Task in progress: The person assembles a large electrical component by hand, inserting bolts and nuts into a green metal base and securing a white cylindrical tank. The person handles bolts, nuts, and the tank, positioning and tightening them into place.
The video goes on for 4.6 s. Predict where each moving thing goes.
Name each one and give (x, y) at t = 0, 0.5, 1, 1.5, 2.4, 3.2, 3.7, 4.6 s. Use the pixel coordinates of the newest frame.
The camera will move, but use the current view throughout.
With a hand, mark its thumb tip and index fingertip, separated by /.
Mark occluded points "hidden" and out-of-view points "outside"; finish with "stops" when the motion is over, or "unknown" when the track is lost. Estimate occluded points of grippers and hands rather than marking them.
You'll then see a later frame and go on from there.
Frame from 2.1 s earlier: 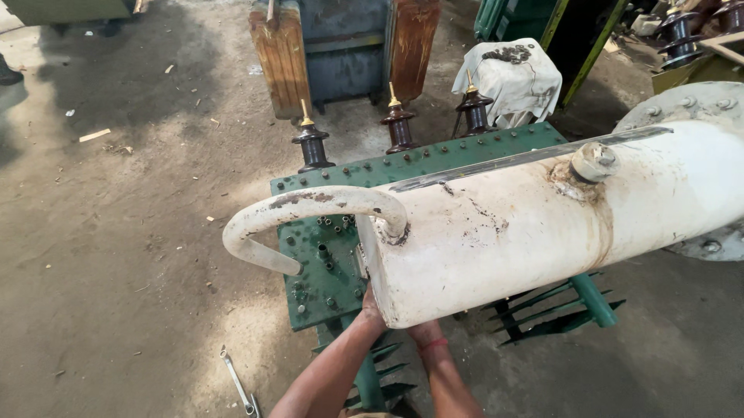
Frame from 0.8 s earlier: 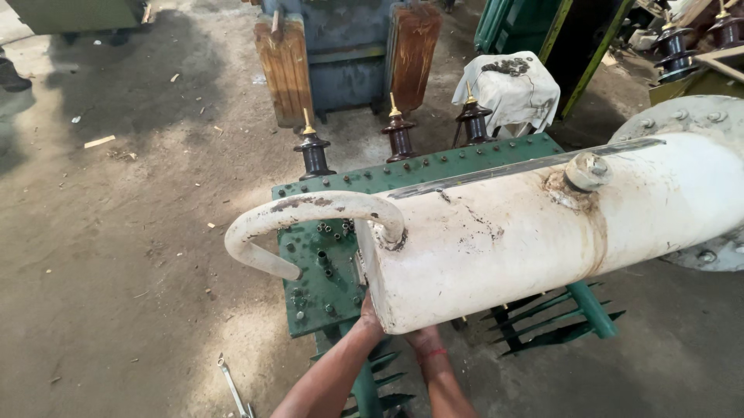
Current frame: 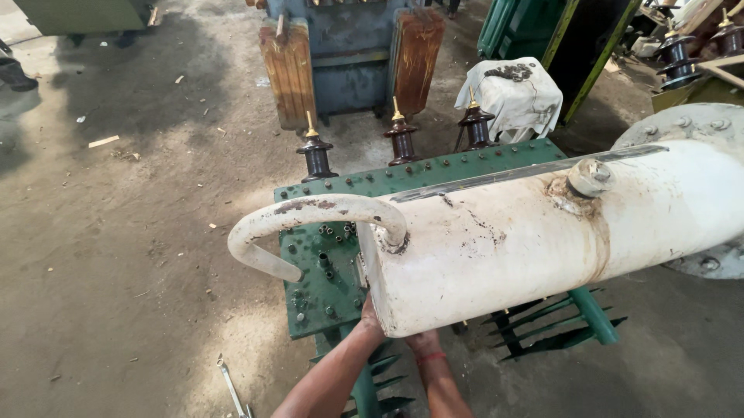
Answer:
left hand: (404, 307)/(408, 284) (404, 307)/(408, 283) (402, 309)/(406, 285) (384, 294)/(400, 276) (416, 336)/(422, 348) (444, 287)/(442, 284) stops
right hand: (428, 296)/(409, 284) (426, 298)/(410, 285) (422, 296)/(401, 282) (424, 300)/(410, 286) (425, 349)/(419, 345) (445, 292)/(430, 284) (447, 290)/(432, 276) (446, 292)/(431, 282)

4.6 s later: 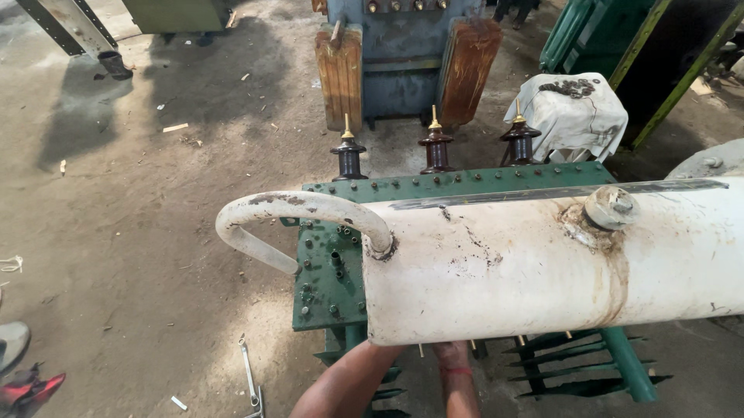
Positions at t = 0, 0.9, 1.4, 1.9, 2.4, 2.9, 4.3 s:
left hand: (450, 296)/(449, 294) (449, 299)/(448, 296) (448, 298)/(447, 296) (448, 299)/(448, 298) (446, 302)/(447, 300) (446, 303)/(446, 302) (440, 359)/(441, 358)
right hand: (460, 305)/(447, 292) (443, 318)/(445, 296) (460, 307)/(444, 293) (455, 310)/(441, 298) (459, 306)/(444, 294) (456, 306)/(446, 293) (451, 297)/(440, 293)

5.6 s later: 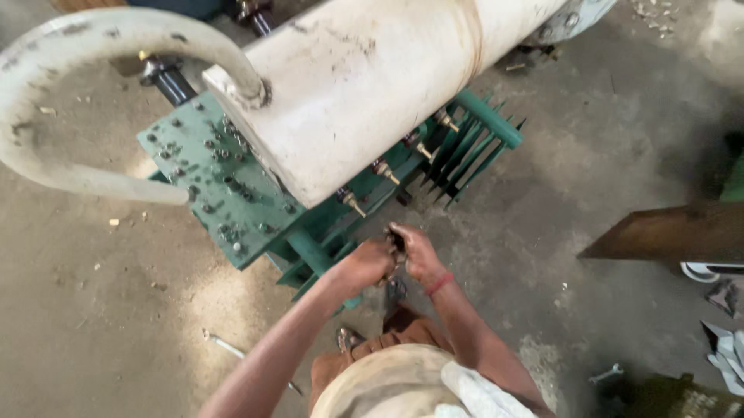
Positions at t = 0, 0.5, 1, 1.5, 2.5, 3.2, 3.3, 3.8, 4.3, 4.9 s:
handful of dark metal bolts and nuts: (395, 243) (372, 220) (384, 202) hidden hidden hidden hidden hidden hidden hidden
left hand: (401, 265)/(400, 270) (361, 208)/(370, 217) (372, 195)/(370, 194) (342, 124)/(345, 119) (324, 107)/(329, 98) stops
right hand: (389, 231)/(384, 236) (373, 215)/(368, 209) (386, 191)/(378, 189) (383, 150)/(371, 140) (382, 141)/(362, 137) (373, 147)/(356, 144) (371, 150)/(355, 145) (363, 154)/(355, 137) (369, 153)/(357, 144) (360, 157)/(355, 142)

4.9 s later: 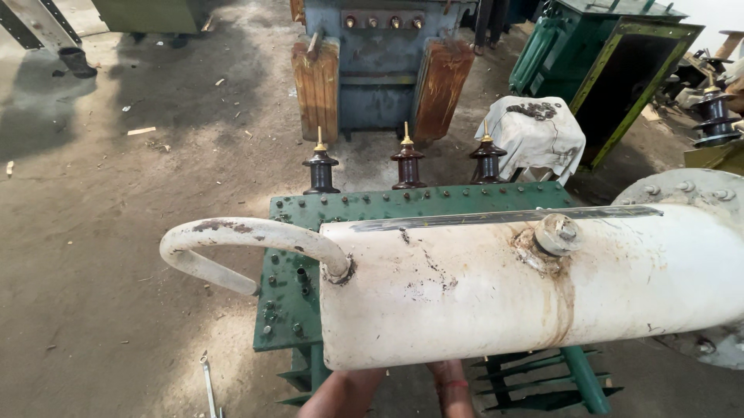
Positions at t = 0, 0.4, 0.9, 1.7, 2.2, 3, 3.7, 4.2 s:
handful of dark metal bolts and nuts: hidden hidden hidden (455, 381) (446, 364) hidden hidden hidden
left hand: (421, 278)/(430, 272) (420, 278)/(429, 272) (416, 283)/(421, 277) (442, 367)/(448, 348) (439, 304)/(436, 298) (427, 277)/(424, 274) (430, 271)/(428, 268) (428, 268)/(427, 266)
right hand: (430, 324)/(434, 306) (449, 330)/(436, 315) (458, 331)/(442, 316) (450, 388)/(449, 367) (463, 347)/(456, 339) (474, 327)/(462, 313) (468, 325)/(453, 310) (471, 321)/(456, 307)

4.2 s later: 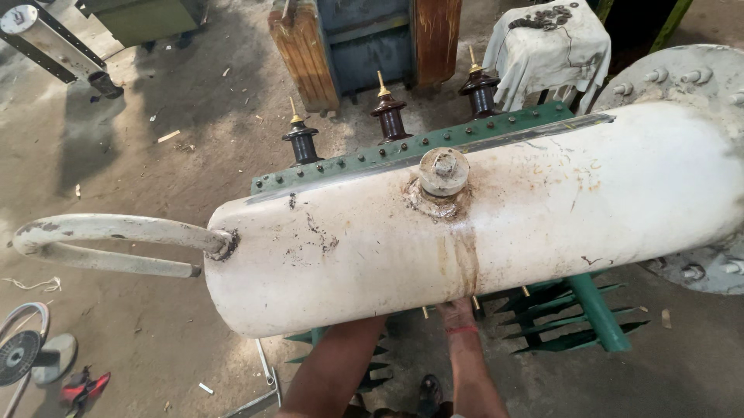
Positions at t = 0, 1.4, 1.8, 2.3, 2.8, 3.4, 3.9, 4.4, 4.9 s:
left hand: (397, 215)/(399, 213) (395, 213)/(399, 214) (395, 214)/(399, 215) (395, 214)/(399, 217) (395, 214)/(400, 218) (393, 212)/(398, 218) (393, 213)/(399, 220) (395, 229)/(398, 238) (390, 229)/(392, 241)

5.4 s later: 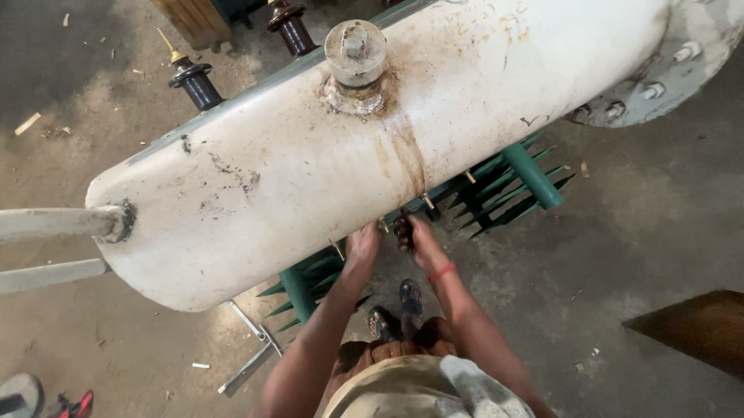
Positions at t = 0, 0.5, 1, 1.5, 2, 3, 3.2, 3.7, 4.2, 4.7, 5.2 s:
left hand: (371, 211)/(379, 226) (383, 215)/(401, 228) (405, 149)/(403, 161) (414, 137)/(412, 149) (416, 137)/(415, 146) (416, 138)/(416, 145) (415, 138)/(415, 144) stops
right hand: (404, 215)/(396, 221) (401, 238)/(401, 235) (420, 145)/(410, 147) (409, 154)/(398, 156) (411, 157)/(398, 158) (410, 152)/(394, 152) (411, 152)/(394, 150) (416, 159)/(399, 158) (413, 158)/(394, 157) stops

